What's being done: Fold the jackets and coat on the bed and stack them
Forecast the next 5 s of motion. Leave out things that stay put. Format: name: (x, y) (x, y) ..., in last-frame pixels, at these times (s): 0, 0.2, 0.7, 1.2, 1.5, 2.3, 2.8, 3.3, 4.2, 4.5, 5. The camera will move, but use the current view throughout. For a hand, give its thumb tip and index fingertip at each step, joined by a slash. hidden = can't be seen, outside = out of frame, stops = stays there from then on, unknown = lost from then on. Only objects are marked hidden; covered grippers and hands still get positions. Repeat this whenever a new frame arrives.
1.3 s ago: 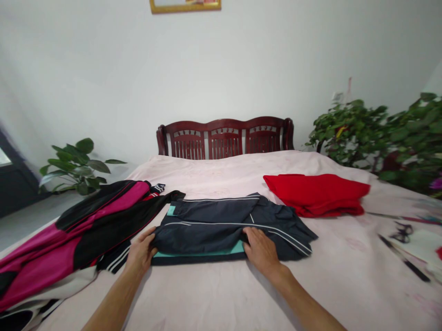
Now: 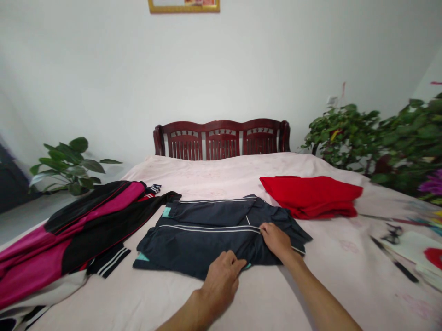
left hand: (233, 277)/(248, 263) (237, 270)/(245, 263) (174, 245)/(175, 231) (166, 242)/(168, 233) stops
right hand: (263, 227)/(261, 231) (261, 227)/(258, 224) (239, 250)/(243, 235) (243, 246)/(244, 235) stops

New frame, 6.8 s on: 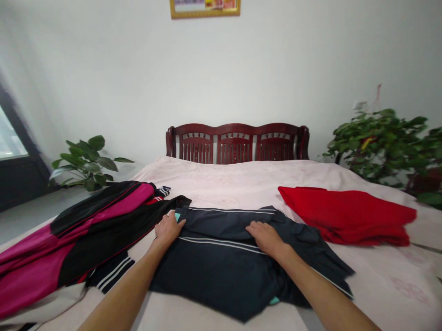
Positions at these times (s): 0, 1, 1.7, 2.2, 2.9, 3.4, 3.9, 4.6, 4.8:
navy jacket with white stripes: (245, 257) (244, 258) (239, 258) (245, 259) (267, 261) (267, 261) (267, 261) (232, 264) (234, 262)
left hand: (183, 219)/(173, 213) (178, 227)/(171, 217) (172, 233)/(173, 232) (188, 220)/(191, 209) (236, 249)/(241, 238) (240, 276)/(241, 254) (217, 255)/(209, 236) (189, 239)/(189, 241) (188, 239)/(190, 238)
right hand: (254, 233)/(245, 232) (233, 246)/(235, 232) (234, 246)/(235, 233) (208, 242)/(207, 232) (246, 234)/(245, 225) (234, 221)/(235, 204) (234, 240)/(235, 226) (205, 259)/(206, 241) (204, 253)/(204, 239)

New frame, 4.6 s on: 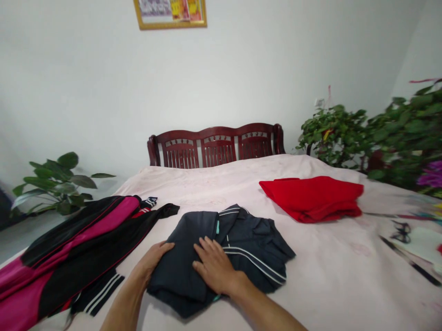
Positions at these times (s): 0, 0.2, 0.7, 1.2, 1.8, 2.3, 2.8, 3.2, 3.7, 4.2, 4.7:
navy jacket with white stripes: (221, 257) (222, 255) (249, 248) (262, 253) (263, 257) (256, 247) (253, 249) (240, 251) (272, 193) (320, 188) (320, 188)
left hand: (179, 242)/(179, 244) (177, 242)/(180, 241) (263, 252)/(249, 225) (280, 273)/(269, 247) (295, 319)/(280, 264) (260, 289)/(271, 282) (249, 287)/(260, 287) (224, 293)/(238, 289) (219, 267)/(225, 252) (219, 270)/(226, 253) (220, 284)/(222, 260)
right hand: (195, 258)/(196, 242) (195, 253)/(195, 240) (248, 210)/(242, 216) (262, 221)/(260, 212) (242, 226)/(239, 214) (254, 231)/(252, 219) (263, 228)/(265, 228) (253, 234)/(249, 232) (287, 185)/(287, 178) (315, 222)/(316, 211) (274, 247)/(273, 235)

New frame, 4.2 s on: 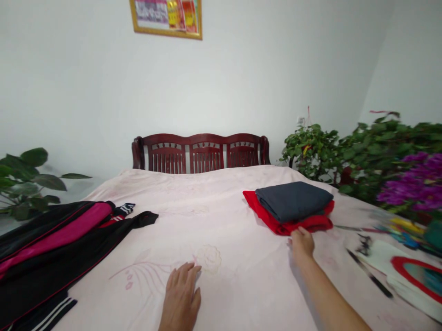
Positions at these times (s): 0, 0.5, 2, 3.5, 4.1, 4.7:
left hand: (192, 288)/(201, 268) (190, 305)/(196, 277) (138, 298)/(145, 277) (140, 296)/(146, 276) unknown
right hand: (291, 235)/(292, 224) (251, 261)/(251, 247) (253, 267)/(253, 255) stops

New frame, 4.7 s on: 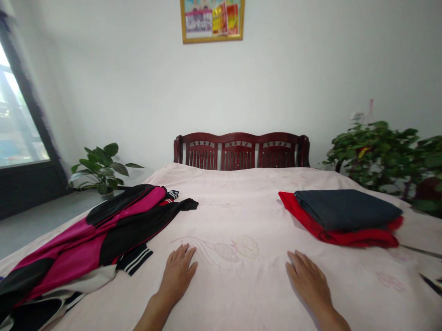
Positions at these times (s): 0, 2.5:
pink and black jacket: (100, 237) (207, 232)
left hand: (192, 262)/(195, 249) (186, 228)/(188, 220)

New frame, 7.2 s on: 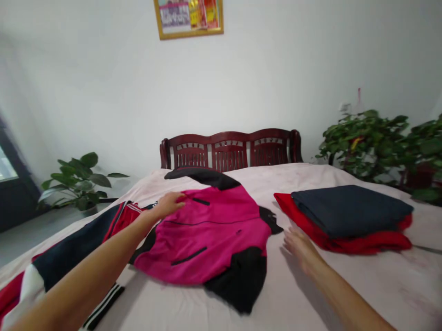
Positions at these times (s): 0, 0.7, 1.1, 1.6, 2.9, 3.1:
pink and black jacket: hidden (206, 237) (202, 236) (201, 240) (214, 259) (212, 259)
right hand: (282, 227)/(283, 223) (236, 289)/(227, 290) (241, 220)/(241, 216) (277, 257)/(261, 245) (319, 284)/(305, 272) (320, 285)/(307, 273)

